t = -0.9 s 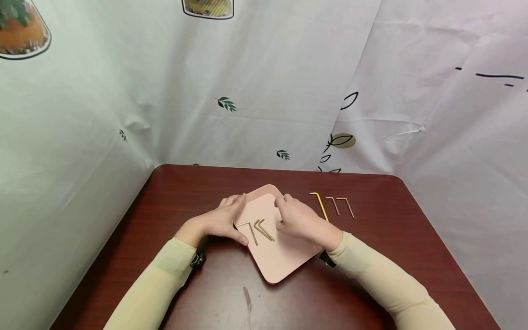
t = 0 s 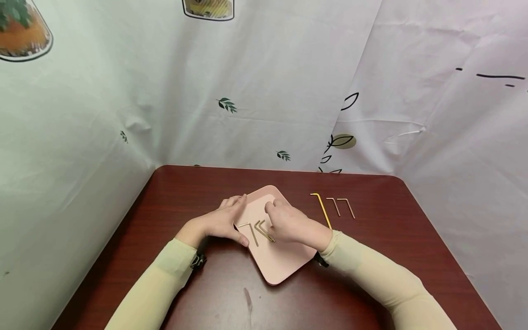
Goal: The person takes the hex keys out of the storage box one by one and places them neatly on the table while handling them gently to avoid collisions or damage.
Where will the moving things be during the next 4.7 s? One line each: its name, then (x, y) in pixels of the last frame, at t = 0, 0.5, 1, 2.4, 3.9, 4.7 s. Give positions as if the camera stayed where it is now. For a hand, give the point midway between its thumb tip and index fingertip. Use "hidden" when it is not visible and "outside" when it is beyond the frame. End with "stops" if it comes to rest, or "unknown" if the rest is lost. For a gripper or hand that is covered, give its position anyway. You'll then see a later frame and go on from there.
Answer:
right hand: (267, 224) (262, 224) (259, 224) (253, 230) stops

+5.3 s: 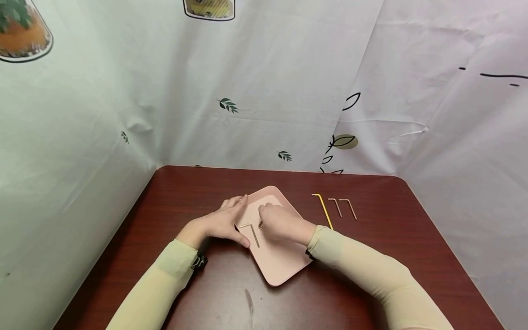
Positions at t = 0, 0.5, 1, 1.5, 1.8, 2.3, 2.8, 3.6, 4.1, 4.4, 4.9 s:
small brass-colored hex key: hidden hidden hidden hidden hidden hidden (270, 212) (276, 207) (284, 208) (288, 207) (296, 206)
right hand: (260, 224) (262, 219) (266, 217) (268, 217) (268, 217) (268, 214) (270, 210) (277, 207) (285, 209) (289, 211) (295, 210)

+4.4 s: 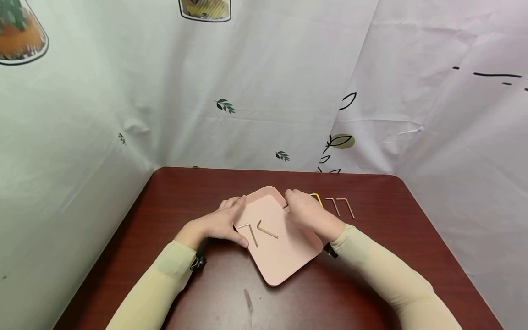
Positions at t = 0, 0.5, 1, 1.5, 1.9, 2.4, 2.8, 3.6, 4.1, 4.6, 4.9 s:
small brass-colored hex key: (286, 207) (293, 205) (301, 207) (308, 206) (313, 206) (317, 204) (323, 204) (327, 203) (330, 202) (335, 201) (339, 201)
right hand: (287, 211) (293, 210) (303, 212) (310, 211) (314, 211) (320, 208) (324, 208) (329, 206) (332, 206) (336, 205) (341, 204)

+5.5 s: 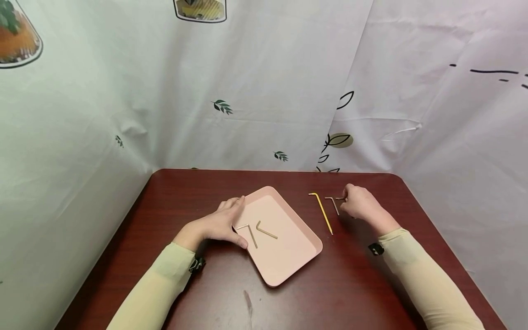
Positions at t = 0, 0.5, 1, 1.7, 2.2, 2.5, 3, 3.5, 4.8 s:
small brass-colored hex key: (344, 200) (349, 200) (353, 200) (359, 204) (359, 205) (359, 206) (359, 206) (359, 205) hidden
right hand: (346, 203) (349, 203) (351, 203) (356, 201) stops

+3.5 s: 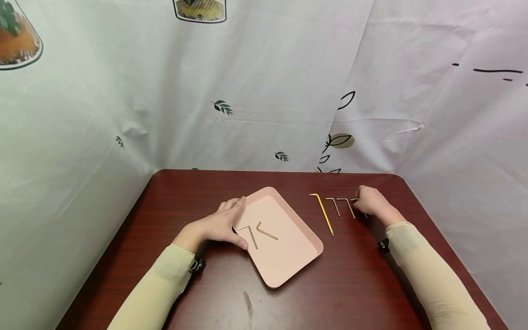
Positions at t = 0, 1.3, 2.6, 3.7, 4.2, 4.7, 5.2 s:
right hand: (358, 203) (357, 204) (348, 198) (329, 198) (321, 200) (313, 201) (305, 203)

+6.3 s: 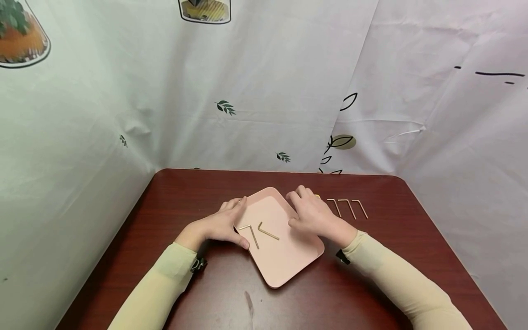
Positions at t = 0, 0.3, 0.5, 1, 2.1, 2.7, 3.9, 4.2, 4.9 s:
right hand: (289, 210) (284, 213) (281, 215) (272, 224) (263, 232) (262, 235) (259, 235) stops

